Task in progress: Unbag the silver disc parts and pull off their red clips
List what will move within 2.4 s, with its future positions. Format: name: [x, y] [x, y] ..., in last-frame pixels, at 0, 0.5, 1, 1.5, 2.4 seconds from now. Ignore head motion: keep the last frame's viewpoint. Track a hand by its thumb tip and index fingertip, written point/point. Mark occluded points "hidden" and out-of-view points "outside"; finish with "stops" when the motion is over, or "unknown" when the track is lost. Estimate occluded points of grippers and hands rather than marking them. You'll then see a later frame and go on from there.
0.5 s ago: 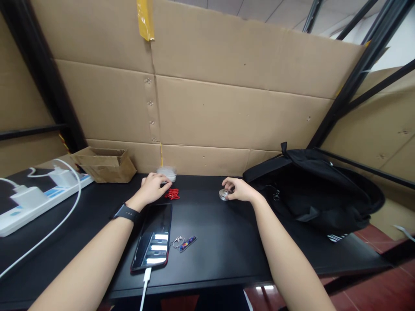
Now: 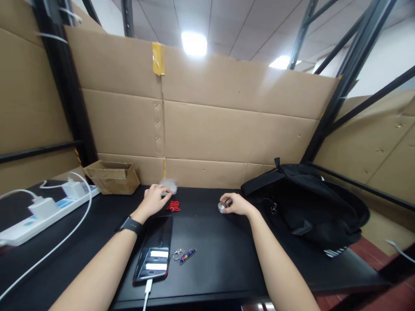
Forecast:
left hand: [171, 193]/[171, 194] [161, 207]/[162, 198] [136, 253]/[141, 232] [133, 262]/[141, 238] [136, 290]/[147, 261]
right hand: [224, 212]/[221, 203] [224, 211]/[222, 201] [229, 223]/[230, 206] [234, 249]/[236, 232] [237, 268]/[236, 246]

